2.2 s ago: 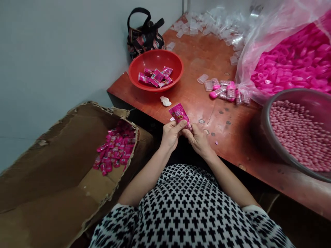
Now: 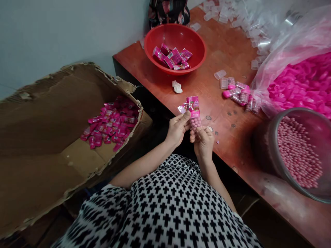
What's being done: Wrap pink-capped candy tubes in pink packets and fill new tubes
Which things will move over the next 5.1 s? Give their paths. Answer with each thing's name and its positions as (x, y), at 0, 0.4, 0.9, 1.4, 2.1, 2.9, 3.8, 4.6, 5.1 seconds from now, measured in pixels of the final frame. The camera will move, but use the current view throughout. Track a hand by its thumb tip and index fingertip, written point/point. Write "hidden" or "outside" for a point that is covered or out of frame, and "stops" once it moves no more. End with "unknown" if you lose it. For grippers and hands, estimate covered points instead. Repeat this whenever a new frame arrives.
pink-capped candy tube: (195, 121) (194, 123) (198, 125) (198, 120) (207, 114) (259, 115) (327, 141) outside outside
pink printed packet sleeve: (193, 105) (191, 106) (193, 110) (193, 108) (201, 100) (268, 93) outside outside outside
left hand: (191, 112)/(192, 117) (191, 113)/(192, 121) (197, 113)/(189, 118) (197, 108)/(191, 115) (206, 100)/(202, 106) (269, 98)/(259, 102) outside outside outside
right hand: (198, 127)/(198, 130) (194, 128)/(197, 128) (199, 128)/(197, 126) (201, 126)/(199, 125) (211, 120)/(209, 118) (261, 121)/(255, 119) outside outside outside

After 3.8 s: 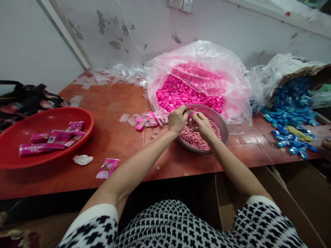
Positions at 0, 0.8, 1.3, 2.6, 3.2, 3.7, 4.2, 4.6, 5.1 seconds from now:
pink-capped candy tube: (192, 123) (198, 119) (195, 116) (198, 115) (199, 113) (196, 119) (195, 120) (198, 113) (189, 126)
pink printed packet sleeve: (188, 112) (196, 105) (190, 106) (189, 116) (189, 118) (189, 120) (189, 121) (185, 125) (180, 125)
left hand: (191, 110)/(189, 114) (198, 111)/(193, 110) (190, 105)/(188, 110) (196, 119)/(197, 114) (193, 120)/(195, 116) (193, 121)/(196, 118) (193, 122)/(195, 119) (190, 110)/(191, 105) (178, 121)/(180, 118)
right hand: (192, 115)/(190, 115) (197, 114)/(196, 117) (195, 114)/(193, 115) (195, 116)/(192, 109) (199, 113)/(197, 107) (196, 121)/(194, 116) (193, 122)/(192, 117) (200, 106)/(196, 107) (184, 126)/(187, 127)

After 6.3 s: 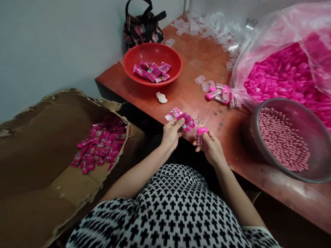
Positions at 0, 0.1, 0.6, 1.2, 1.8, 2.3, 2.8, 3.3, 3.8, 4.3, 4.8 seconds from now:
pink-capped candy tube: (202, 136) (199, 136) (195, 137) (197, 133) (195, 133) (195, 130) (195, 130) (195, 131) (199, 129) stops
pink printed packet sleeve: (187, 122) (186, 122) (186, 123) (190, 120) (193, 120) (188, 117) (189, 117) (192, 119) (197, 117) (197, 116) (194, 118)
left hand: (186, 118)/(183, 122) (185, 118)/(182, 123) (184, 119)/(182, 123) (197, 125)/(193, 127) (200, 128)/(198, 132) (197, 124)/(194, 126) (198, 125)/(196, 128) (201, 127)/(201, 129) (199, 124)/(199, 130) (195, 126)/(195, 126) (198, 125)/(197, 129)
right hand: (203, 133)/(200, 134) (200, 135)/(196, 135) (195, 134)/(193, 136) (196, 133)/(195, 135) (197, 131)/(195, 134) (199, 134)/(201, 132) (199, 134)/(199, 133) (198, 136)/(199, 135) (201, 134)/(203, 133) (203, 133)/(204, 133) (199, 135)/(201, 135)

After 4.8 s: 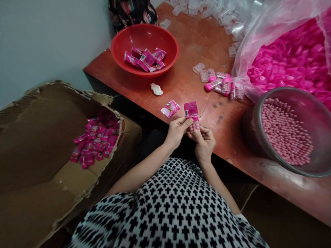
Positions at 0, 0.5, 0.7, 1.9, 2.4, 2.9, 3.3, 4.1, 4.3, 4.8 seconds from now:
pink-capped candy tube: (194, 123) (196, 124) (194, 124) (196, 128) (191, 55) (156, 66) stops
pink printed packet sleeve: (191, 112) (194, 111) (192, 112) (196, 117) (190, 38) (157, 65) stops
pink-capped candy tube: (212, 85) (212, 85) (212, 85) (212, 85) (210, 86) (209, 86) (208, 86) (200, 97) (199, 98) (187, 107)
left hand: (195, 119)/(193, 123) (194, 119)/(198, 123) (197, 117)/(194, 116) (199, 123)/(195, 131) (177, 110)/(178, 104) (178, 114)/(182, 105) (171, 117)/(175, 111) (162, 112)/(163, 107) (169, 111)/(168, 104) (170, 108)/(171, 108)
right hand: (196, 130)/(199, 129) (198, 127)/(198, 128) (197, 127)/(193, 127) (198, 129)/(193, 132) (194, 58)/(192, 68) (172, 33)/(171, 39) (204, 77)/(203, 78) (199, 98)/(200, 91) (196, 101)/(198, 97) (177, 110)/(184, 110)

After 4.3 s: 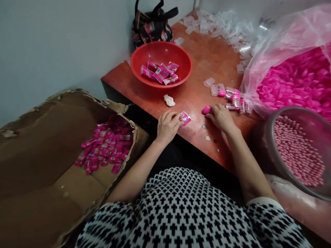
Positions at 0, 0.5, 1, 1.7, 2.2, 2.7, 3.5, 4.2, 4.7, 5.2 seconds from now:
pink-capped candy tube: (209, 110) (200, 120) (200, 125) (200, 120) (193, 117) (197, 137) (194, 136) (194, 133) stops
pink printed packet sleeve: (184, 118) (184, 118) (184, 118) (184, 121) (187, 133) (177, 125) (183, 123) (189, 120) stops
left hand: (182, 122)/(181, 115) (182, 119)/(183, 119) (173, 99)/(171, 97) (182, 120)/(184, 116) (185, 130)/(187, 131) (177, 122)/(174, 128) (185, 125)/(185, 127) (196, 130)/(193, 134) stops
right hand: (207, 114)/(208, 109) (192, 122)/(197, 123) (190, 127)/(195, 127) (190, 122)/(195, 121) (186, 127)/(192, 122) (195, 136)/(196, 138) (192, 138)/(193, 142) stops

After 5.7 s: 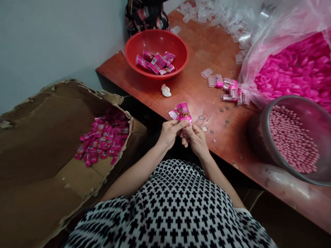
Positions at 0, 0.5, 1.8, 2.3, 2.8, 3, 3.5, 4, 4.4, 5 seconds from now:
pink-capped candy tube: (188, 127) (187, 124) (100, 137) (100, 175) stops
pink printed packet sleeve: (183, 113) (180, 110) (98, 135) (101, 175) stops
pink-capped candy tube: (219, 81) (219, 81) (219, 81) (219, 81) (219, 81) (219, 81) (219, 81) (222, 69) (187, 96) (189, 118)
pink printed packet sleeve: (174, 114) (174, 114) (174, 114) (180, 113) (181, 119) (174, 113) (172, 106) (174, 107) (168, 103) (172, 107)
left hand: (188, 121)/(186, 127) (187, 120)/(185, 124) (132, 119)/(142, 106) (178, 113)/(178, 110) unknown
right hand: (187, 127)/(185, 129) (188, 129)/(189, 128) (194, 120)/(196, 124) (190, 117)/(193, 118) (185, 111)/(191, 103) (181, 110)/(187, 102) (221, 77)/(214, 71) (218, 78)/(219, 80) (183, 100)/(185, 102) (188, 123)/(191, 117)

